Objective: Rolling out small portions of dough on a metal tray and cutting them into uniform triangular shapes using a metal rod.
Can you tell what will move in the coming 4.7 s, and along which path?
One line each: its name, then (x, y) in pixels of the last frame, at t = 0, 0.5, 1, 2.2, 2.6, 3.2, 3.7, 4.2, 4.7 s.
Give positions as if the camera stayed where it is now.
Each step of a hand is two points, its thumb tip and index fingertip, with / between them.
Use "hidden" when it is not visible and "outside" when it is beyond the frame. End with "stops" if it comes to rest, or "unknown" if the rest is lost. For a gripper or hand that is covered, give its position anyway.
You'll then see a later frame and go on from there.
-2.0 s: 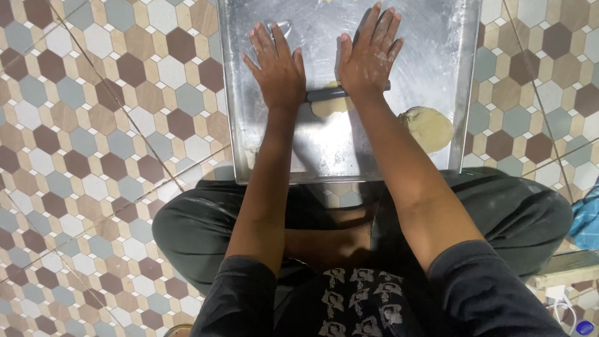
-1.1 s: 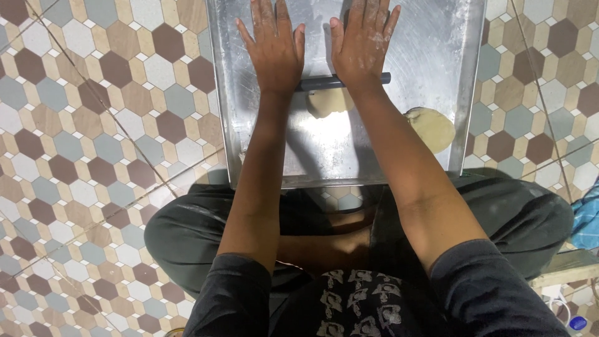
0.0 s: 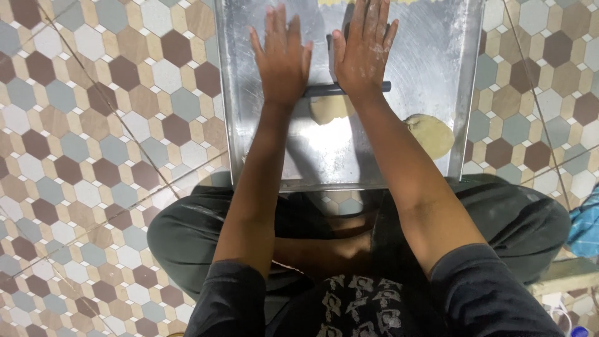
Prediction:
dark metal rolling rod: (335, 90) (331, 89) (332, 88) (326, 108) (326, 104) (332, 86) (325, 106) (326, 109) (326, 115)
left hand: (311, 44)/(296, 19) (317, 60)/(299, 32) (319, 54)/(297, 24) (328, 124)/(304, 86) (325, 117)/(301, 84) (316, 88)/(300, 57) (330, 131)/(306, 90) (331, 145)/(306, 104) (317, 141)/(298, 106)
right hand: (336, 31)/outside (343, 56)/(370, 19) (339, 49)/(369, 14) (334, 122)/(355, 83) (338, 115)/(355, 79) (344, 85)/(362, 49) (338, 117)/(353, 81) (339, 132)/(352, 96) (343, 135)/(353, 101)

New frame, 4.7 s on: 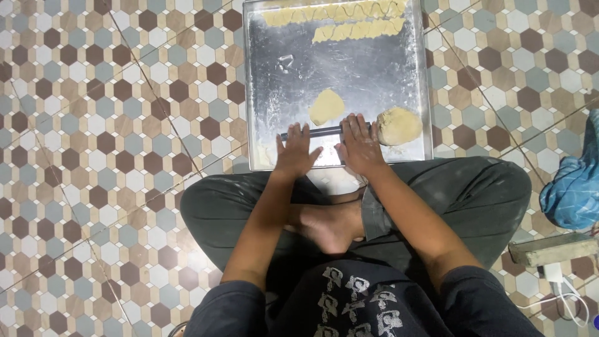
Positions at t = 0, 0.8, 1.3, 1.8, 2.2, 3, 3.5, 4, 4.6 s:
dark metal rolling rod: (326, 131) (322, 116) (323, 117) (323, 119) (323, 125) (323, 113) (323, 116) (322, 133) (325, 117)
left hand: (320, 149)/(306, 127) (309, 121)/(303, 105) (310, 100)/(298, 83) (309, 110)/(300, 94) (309, 123)/(301, 108) (308, 99)/(297, 82) (308, 116)/(299, 95) (313, 149)/(300, 123) (294, 121)/(297, 114)
right hand: (339, 145)/(345, 122) (342, 122)/(344, 112) (335, 100)/(347, 79) (335, 106)/(347, 85) (335, 118)/(349, 100) (337, 94)/(348, 75) (334, 105)/(348, 83) (336, 135)/(349, 113) (348, 125)/(351, 112)

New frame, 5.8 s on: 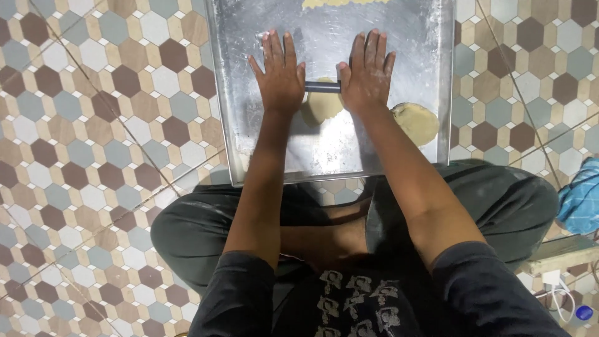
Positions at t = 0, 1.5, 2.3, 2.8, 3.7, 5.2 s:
dark metal rolling rod: (323, 87) (323, 111) (325, 94) (323, 108) (321, 119) (317, 121)
left hand: (303, 63)/(286, 35) (304, 109)/(290, 86) (306, 67)/(294, 36) (309, 114)/(301, 86) (316, 131)/(300, 99) (277, 124)/(283, 117)
right hand: (343, 64)/(364, 36) (341, 112)/(363, 84) (341, 61)/(365, 30) (337, 107)/(362, 75) (336, 120)/(357, 91) (347, 134)/(355, 108)

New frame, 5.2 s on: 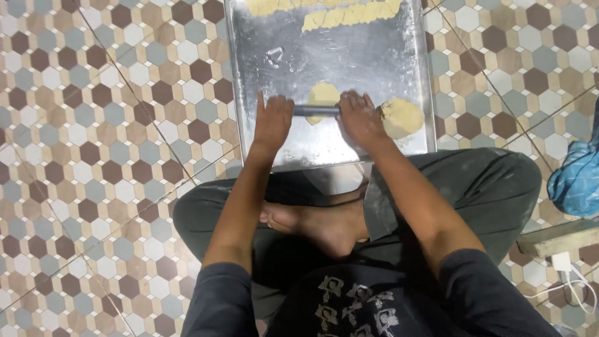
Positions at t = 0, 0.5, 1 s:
dark metal rolling rod: (314, 110) (319, 97) (317, 101)
left hand: (281, 115)/(286, 109) (304, 94)/(295, 69) (306, 88)/(296, 62)
right hand: (339, 119)/(344, 98) (331, 83)/(340, 60) (325, 83)/(335, 56)

